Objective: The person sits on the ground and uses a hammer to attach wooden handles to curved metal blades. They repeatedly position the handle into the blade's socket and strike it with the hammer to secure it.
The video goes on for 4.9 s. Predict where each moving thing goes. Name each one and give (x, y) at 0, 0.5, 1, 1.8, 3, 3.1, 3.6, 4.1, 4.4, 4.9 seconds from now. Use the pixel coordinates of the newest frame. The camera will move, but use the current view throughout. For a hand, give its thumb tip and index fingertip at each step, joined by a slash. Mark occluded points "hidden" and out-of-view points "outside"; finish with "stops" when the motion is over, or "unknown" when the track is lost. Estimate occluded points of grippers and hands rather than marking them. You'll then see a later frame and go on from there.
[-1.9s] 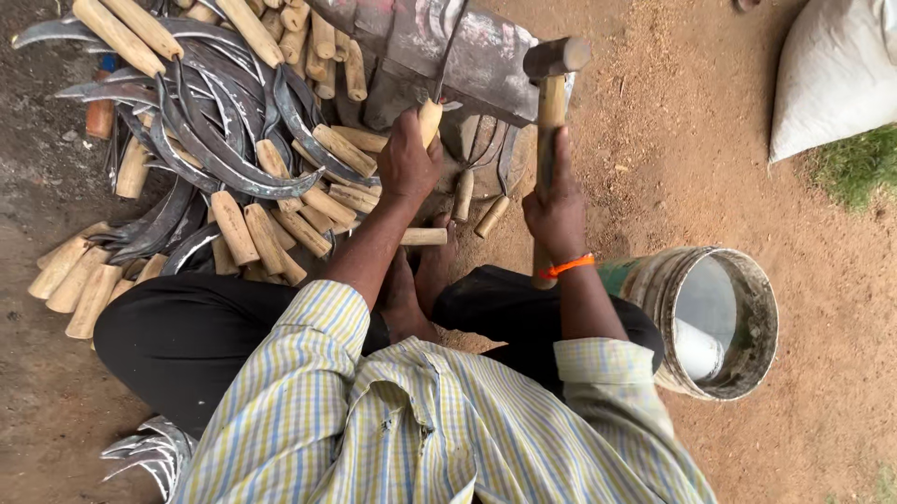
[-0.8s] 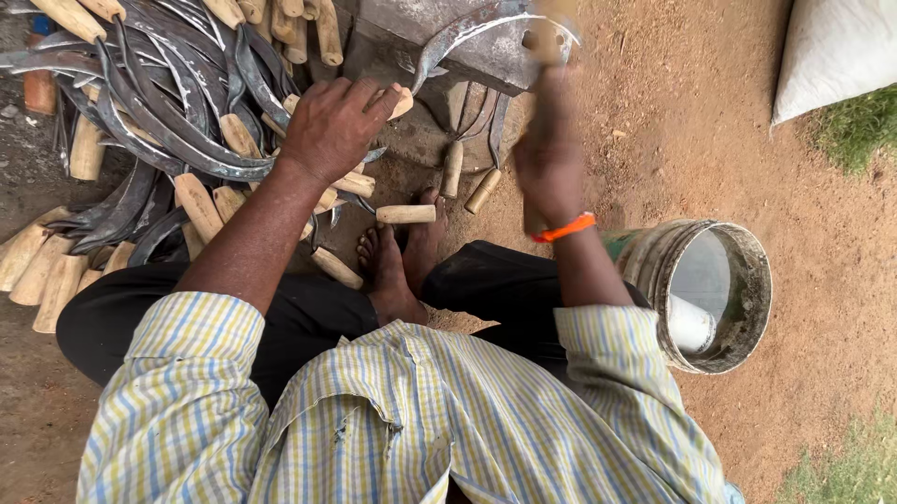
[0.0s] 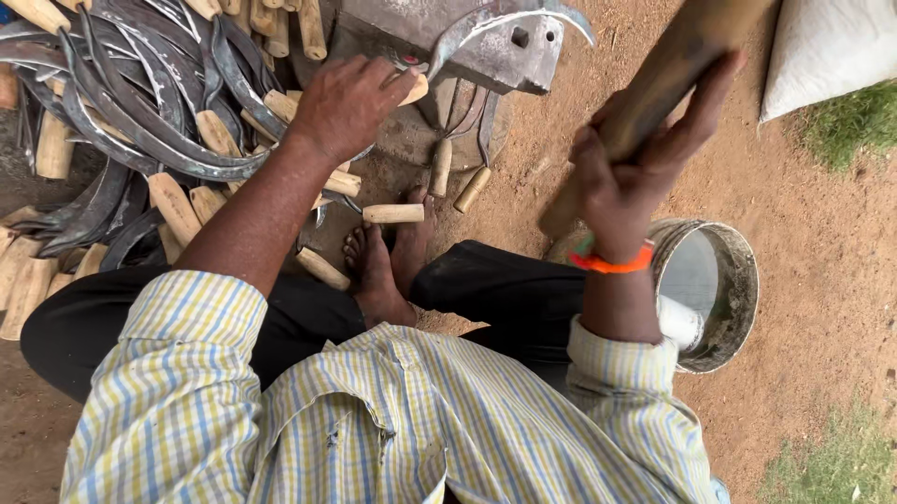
wooden-handled hammer: (666, 77) (634, 88) (566, 74) (641, 79) (564, 82) (611, 75) (560, 65) (528, 80) (529, 88) (519, 95)
sickle with pale wooden handle: (439, 52) (446, 50) (442, 53) (418, 70) (385, 87) (377, 93) (357, 101) (334, 103) (323, 111) (378, 70)
left hand: (370, 98)/(407, 75) (372, 89)/(413, 67) (363, 99)/(407, 79) (352, 135)/(383, 104) (327, 155)/(350, 125) (323, 159)/(345, 128) (306, 175)/(326, 139) (289, 190)/(304, 150) (276, 196)/(291, 155) (349, 144)/(340, 108)
right hand: (582, 144)/(669, 92) (568, 141)/(653, 82) (532, 149)/(577, 70) (578, 140)/(663, 90) (550, 151)/(588, 63) (567, 140)/(629, 64) (533, 135)/(565, 41) (521, 146)/(542, 51) (528, 165)/(548, 80) (516, 175)/(535, 99)

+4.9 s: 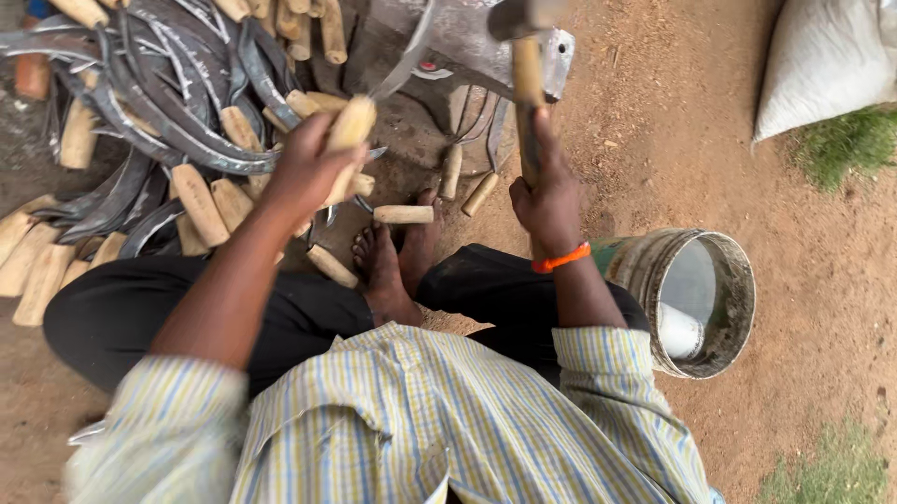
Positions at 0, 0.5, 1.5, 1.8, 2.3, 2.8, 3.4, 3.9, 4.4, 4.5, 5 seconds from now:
wooden-handled hammer: (530, 105) (531, 77) (534, 67) (529, 99) (514, 107) (574, 90) (527, 83) (502, 93) (493, 95) (500, 104) (572, 68)
sickle with pale wooden handle: (397, 76) (445, 36) (422, 101) (431, 86) (438, 71) (359, 119) (384, 89) (396, 49) (386, 40) (405, 17) (518, 28)
left hand: (365, 145)/(358, 111) (424, 88)/(425, 80) (378, 154)/(385, 139) (410, 177)/(393, 126) (418, 163)/(398, 111) (315, 188)/(333, 160) (342, 173)/(347, 131) (385, 153)/(365, 111) (384, 139)/(346, 110) (378, 101)/(352, 64) (441, 30)/outside
right hand: (524, 182)/(546, 108) (532, 149)/(549, 64) (527, 136)/(544, 57) (528, 175)/(548, 98) (505, 186)/(530, 115) (540, 156)/(585, 81) (519, 170)/(545, 90) (493, 180)/(523, 106) (487, 179)/(514, 104) (493, 181)/(523, 104) (538, 153)/(594, 64)

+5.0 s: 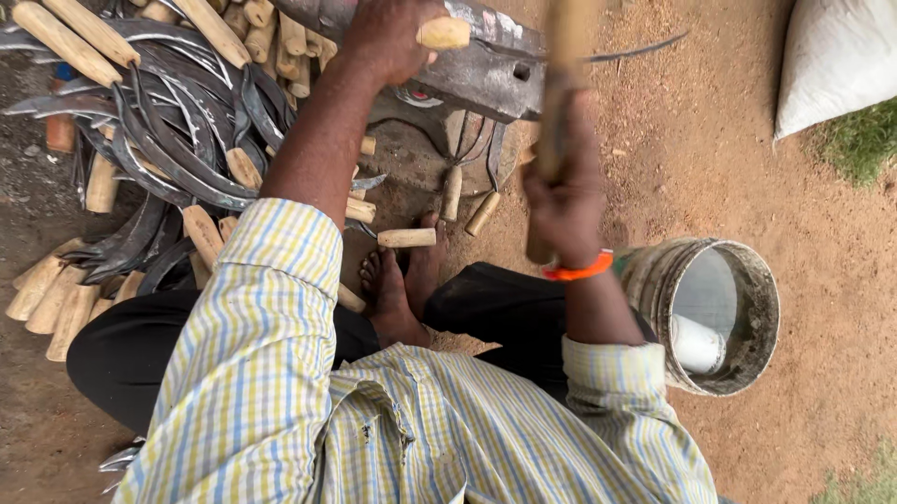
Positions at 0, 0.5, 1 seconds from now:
wooden-handled hammer: (559, 91) (498, 93) (758, 18)
sickle with pale wooden handle: (512, 50) (526, 46) (395, 54)
left hand: (437, 58)/(442, 25) (429, 52)/(438, 12) (367, 132)/(402, 123)
right hand: (533, 174)/(578, 87) (507, 177)/(532, 97) outside

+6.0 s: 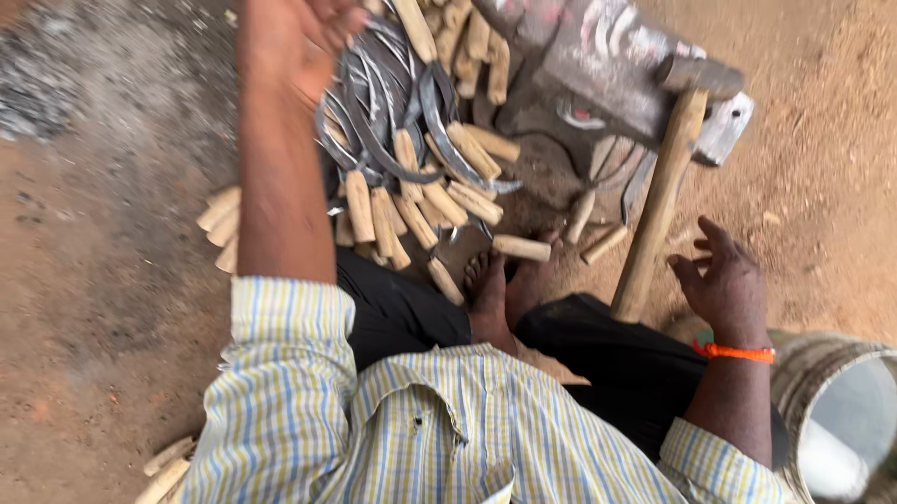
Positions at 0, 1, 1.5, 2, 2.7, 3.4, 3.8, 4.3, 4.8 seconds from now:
wooden-handled hammer: (670, 168) (631, 155) (729, 196) (863, 250) (831, 206) (835, 196) (795, 183) (665, 163) (673, 156)
sickle with pale wooden handle: hidden outside hidden hidden (634, 122) (633, 123) (644, 115) (631, 97) hidden
right hand: (671, 260)/(701, 221) (613, 194)/(647, 158) (689, 233)/(768, 176) (776, 294)/outside (808, 236)/outside (769, 232)/outside (723, 228)/(856, 146) (599, 212)/(669, 152) (617, 198)/(687, 128)

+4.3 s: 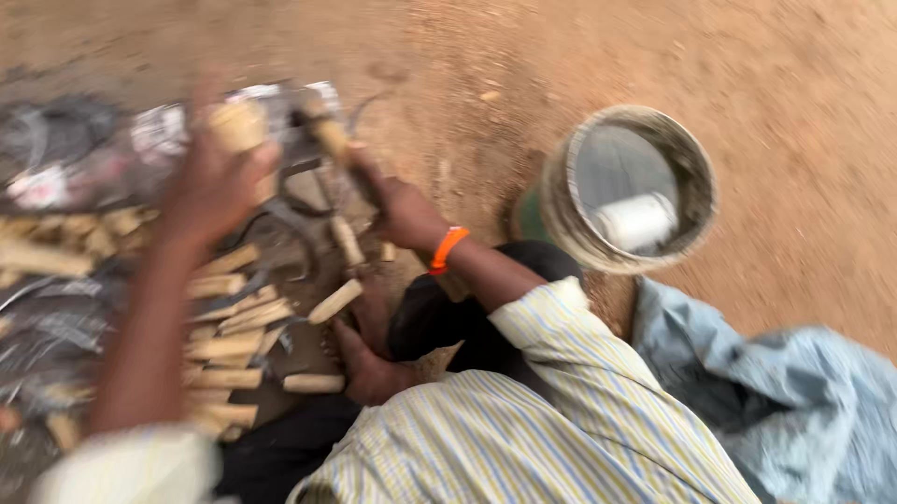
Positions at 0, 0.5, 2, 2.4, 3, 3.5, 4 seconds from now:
wooden-handled hammer: (357, 165) (350, 161) (374, 206) (374, 206) (412, 181) (409, 102) (316, 211)
sickle with pale wooden handle: (252, 168) hidden (240, 225) (274, 243) (270, 292) (281, 219) (268, 208)
white plastic cup: (635, 221) (635, 221) (652, 212) (621, 227) stops
left hand: (273, 146)/(196, 66) (97, 285)/(40, 238) (303, 292)/(286, 275) (330, 305)/(315, 296) (324, 357)/(311, 341) (333, 279)/(325, 281) (316, 278)/(281, 258)
right hand: (371, 231)/(357, 153) (367, 212)/(343, 132) (567, 192)/(590, 200) (506, 132)/(519, 95) (393, 233)/(422, 180) (501, 84)/(476, 97) (409, 220)/(392, 139)

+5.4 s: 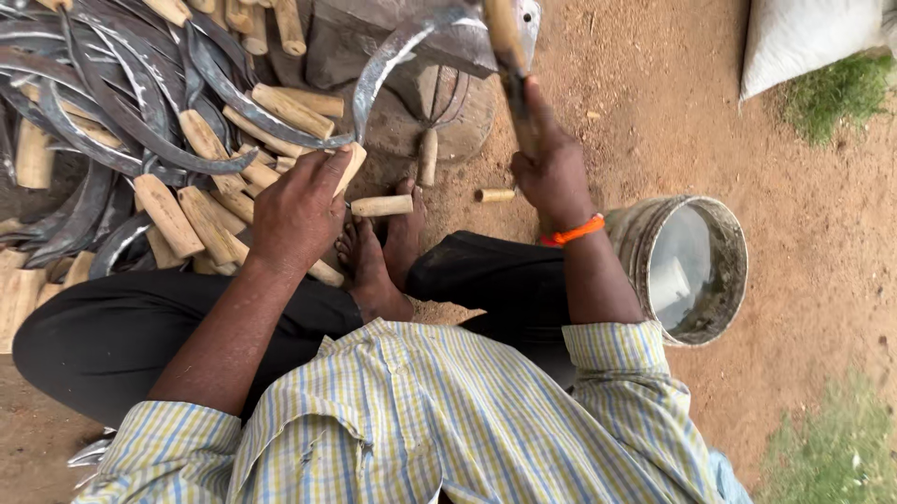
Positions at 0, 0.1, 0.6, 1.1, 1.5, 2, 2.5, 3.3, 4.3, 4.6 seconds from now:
wooden-handled hammer: (516, 84) (524, 81) (480, 103) (499, 87) (501, 88) (493, 95) (491, 95) (543, 92) (471, 66) (493, 85)
sickle with pale wooden handle: (364, 98) (365, 97) (379, 72) (369, 61) (376, 46) (363, 41) (367, 29) (387, 9) outside (394, 24)
left hand: (334, 197)/(344, 148) (335, 194)/(343, 142) (384, 170)/(361, 126) (374, 163)/(351, 124) (363, 140)/(354, 118) (326, 129)/(378, 129) (379, 129)/(349, 100) (389, 64)/(387, 59) (401, 58)/(391, 55) (406, 116)/(374, 69)
right hand: (527, 158)/(545, 74) (522, 151)/(547, 71) (490, 191)/(515, 115) (479, 182)/(505, 109) (477, 178)/(506, 106) (483, 178)/(511, 107) (482, 179)/(511, 107) (531, 180)/(585, 95) (477, 133)/(499, 39) (480, 163)/(507, 93)

